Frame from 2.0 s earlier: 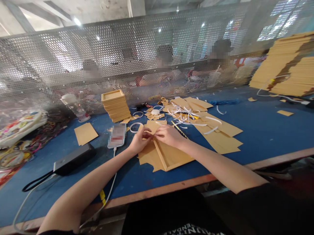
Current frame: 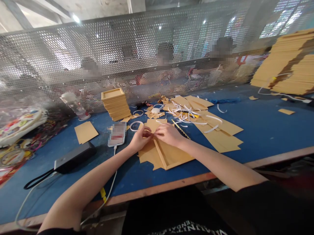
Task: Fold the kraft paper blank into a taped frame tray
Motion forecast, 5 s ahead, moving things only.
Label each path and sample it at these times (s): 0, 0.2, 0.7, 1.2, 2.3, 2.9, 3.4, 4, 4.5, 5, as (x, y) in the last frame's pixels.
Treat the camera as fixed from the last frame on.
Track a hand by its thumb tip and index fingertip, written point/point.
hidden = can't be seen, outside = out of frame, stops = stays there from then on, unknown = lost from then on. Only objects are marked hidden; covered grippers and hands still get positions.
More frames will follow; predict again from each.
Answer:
kraft paper frame tray: (173, 151) (173, 151) (173, 151) (172, 149) (169, 148) (166, 148) (166, 148) (166, 148) (166, 150) (163, 153)
left hand: (154, 137)/(150, 133) (154, 137)/(150, 133) (154, 136)/(150, 133) (152, 136)/(149, 133) (150, 135)/(150, 133) (145, 136)/(142, 124) (140, 132)/(129, 122) (148, 134)/(151, 127) (150, 141)/(155, 134) (148, 141)/(154, 135)
right hand: (155, 135)/(154, 137) (156, 135)/(154, 137) (157, 134)/(155, 137) (169, 123)/(168, 125) (161, 134)/(155, 130) (162, 132)/(156, 131) (162, 133)/(157, 132) (162, 134)/(157, 133) (161, 136)/(155, 134) (159, 135)/(157, 136)

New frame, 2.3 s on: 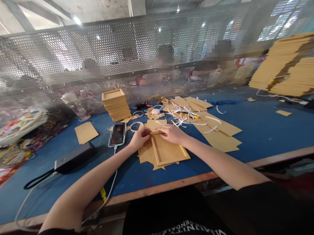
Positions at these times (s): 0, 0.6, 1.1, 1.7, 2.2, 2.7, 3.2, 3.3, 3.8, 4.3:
kraft paper frame tray: (169, 148) (165, 148) (166, 149) (166, 149) (166, 151) (163, 153) (157, 151) stops
left hand: (150, 136)/(150, 133) (145, 136)/(143, 125) (141, 133)/(129, 122) (148, 135)/(151, 128) (150, 141)/(155, 134) (148, 142)/(154, 135) (146, 138)/(150, 134) (146, 138)/(150, 135) (146, 136)/(146, 136) (147, 135)/(147, 135)
right hand: (161, 135)/(155, 131) (162, 133)/(156, 132) (162, 133)/(157, 133) (162, 134)/(157, 134) (161, 136)/(155, 134) (159, 136)/(157, 136) (158, 135)/(159, 136) stops

